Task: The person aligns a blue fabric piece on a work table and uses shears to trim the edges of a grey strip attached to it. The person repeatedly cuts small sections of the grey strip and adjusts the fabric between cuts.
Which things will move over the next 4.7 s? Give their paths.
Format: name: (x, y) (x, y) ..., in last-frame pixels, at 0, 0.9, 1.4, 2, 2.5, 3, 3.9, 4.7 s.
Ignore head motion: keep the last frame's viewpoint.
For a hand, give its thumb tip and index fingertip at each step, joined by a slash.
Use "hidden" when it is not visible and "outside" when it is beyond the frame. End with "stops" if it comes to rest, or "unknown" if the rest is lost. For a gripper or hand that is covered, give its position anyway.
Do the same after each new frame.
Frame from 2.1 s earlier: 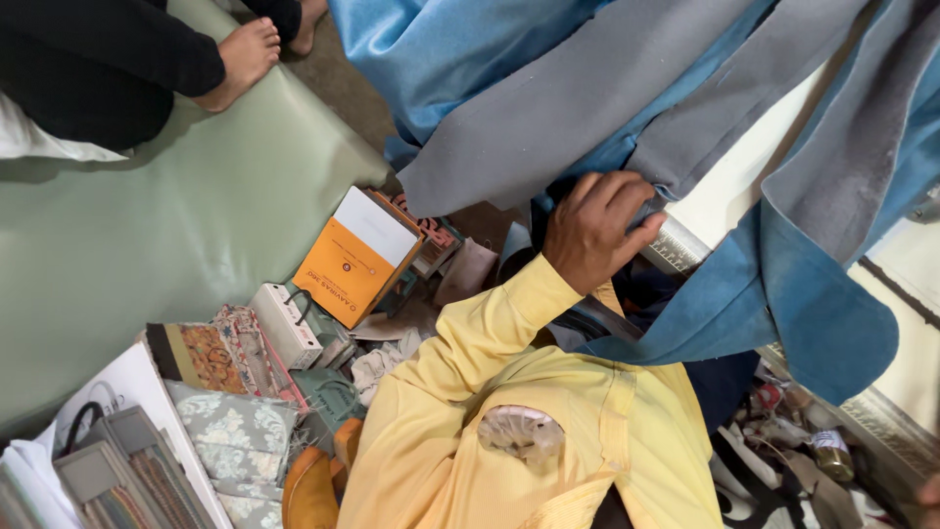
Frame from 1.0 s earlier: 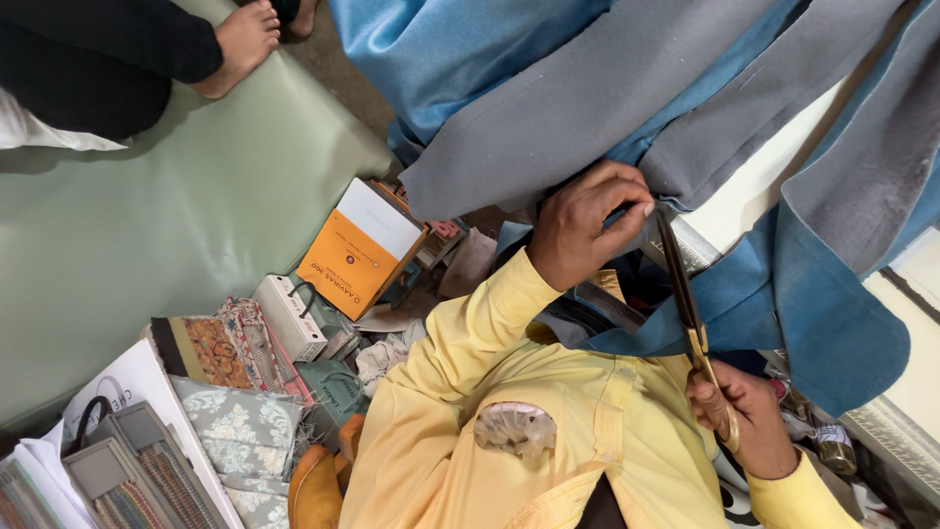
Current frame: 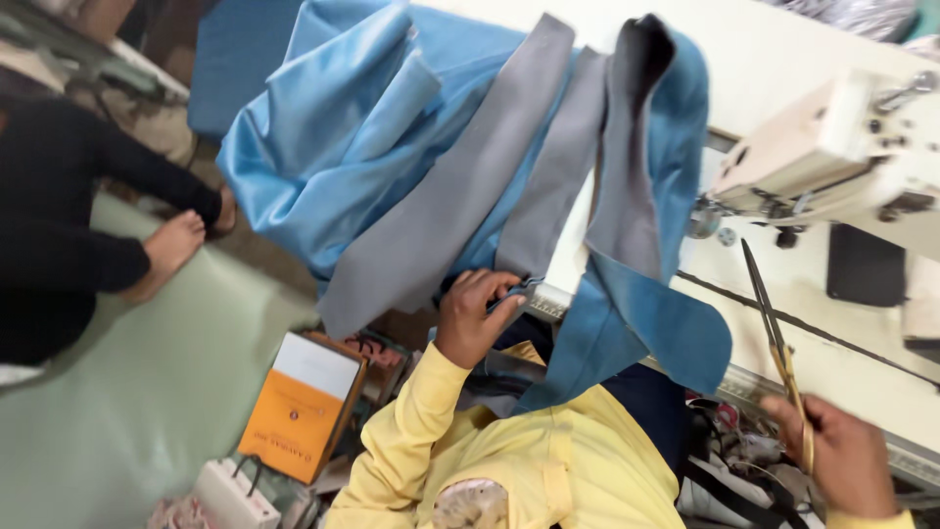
brass-handled tailor's shears: (780, 353) (767, 332) (767, 332) (767, 332) (767, 332) (767, 332) hidden hidden
blue fabric with attached grey strip: (546, 191) (554, 181) (551, 179) (553, 183) (553, 177) (552, 209) (546, 223) (544, 237)
left hand: (520, 298)/(513, 278) (547, 301)/(540, 277) (548, 297)/(542, 275) (536, 299)/(529, 284) (544, 298)/(538, 294) (533, 318)/(544, 298) (499, 304)/(506, 296) (546, 338)/(535, 320)

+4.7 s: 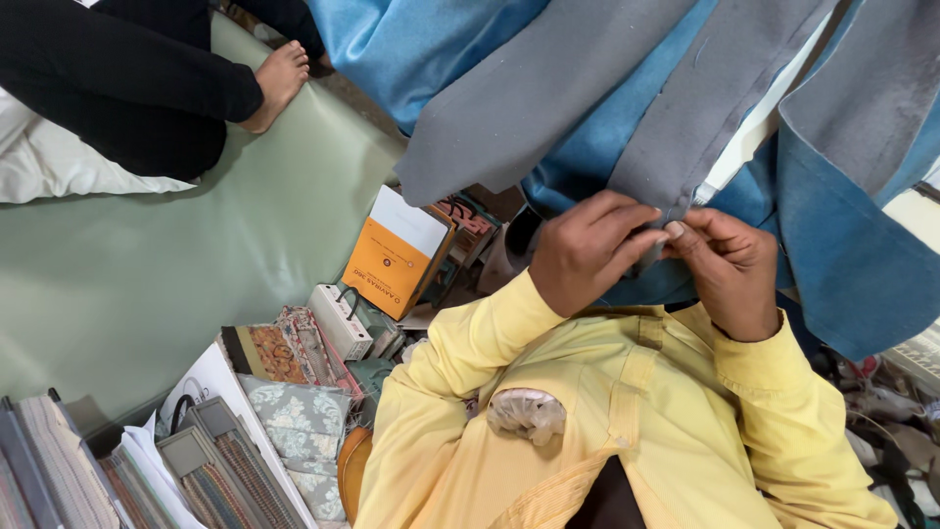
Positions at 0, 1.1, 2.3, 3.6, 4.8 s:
blue fabric with attached grey strip: (698, 103) (700, 103) (694, 99) (716, 89) (714, 85)
left hand: (660, 243)/(651, 218) (642, 225)/(644, 215) (634, 220)/(639, 204) (635, 228)/(637, 224) (643, 231)/(644, 228)
right hand: (674, 229)/(663, 219) (664, 231)/(659, 224) (660, 231)/(656, 220) outside (747, 377)/(734, 387)

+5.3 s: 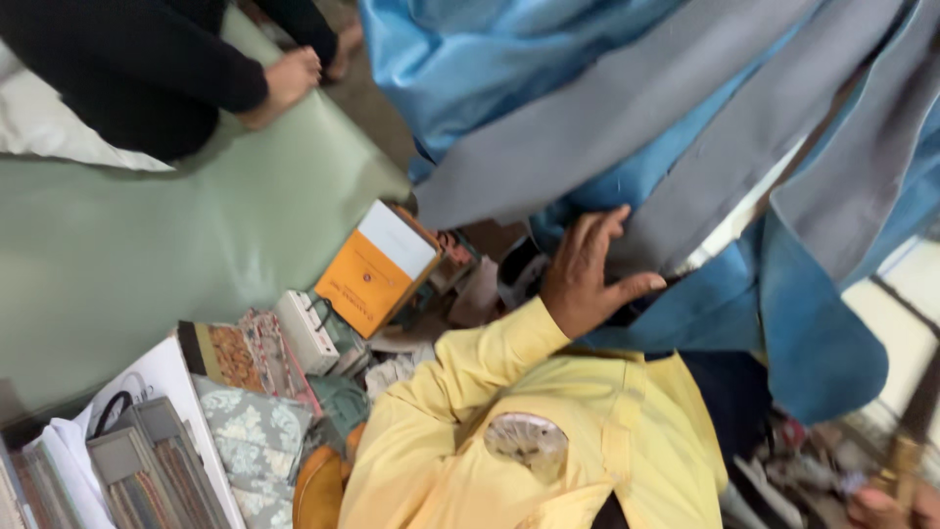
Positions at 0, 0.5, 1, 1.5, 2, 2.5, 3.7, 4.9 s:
brass-handled tailor's shears: (908, 448) hidden hidden hidden outside hidden hidden hidden
blue fabric with attached grey strip: (727, 162) (730, 144) (736, 130) (748, 117) (750, 116) (715, 180) (711, 169) (706, 172)
left hand: (656, 281)/(621, 213) (661, 267)/(659, 244) (665, 254)/(672, 216) (676, 237)/(672, 187) (681, 284)/(677, 242) (652, 291)/(656, 256) (650, 267)/(652, 243) (640, 261)/(648, 244)
right hand: (831, 450)/(846, 448) (871, 391)/(883, 375) (662, 285)/(662, 254) (664, 263)/(663, 255) (648, 269)/(685, 204) (692, 278)/(673, 252) (654, 263)/(673, 240) (654, 268)/(654, 263)

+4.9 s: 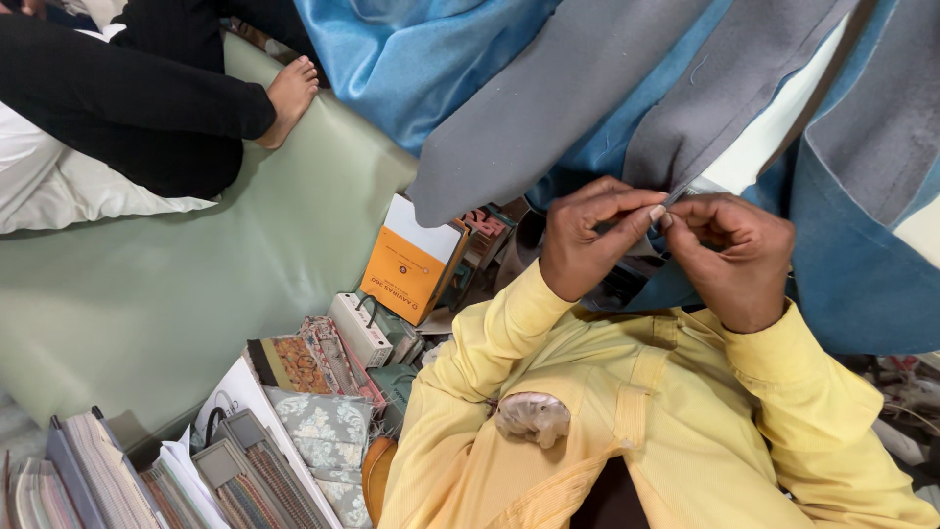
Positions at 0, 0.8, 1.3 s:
right hand: (670, 217)/(670, 211) (692, 216)/(687, 209) (677, 221)/(676, 211)

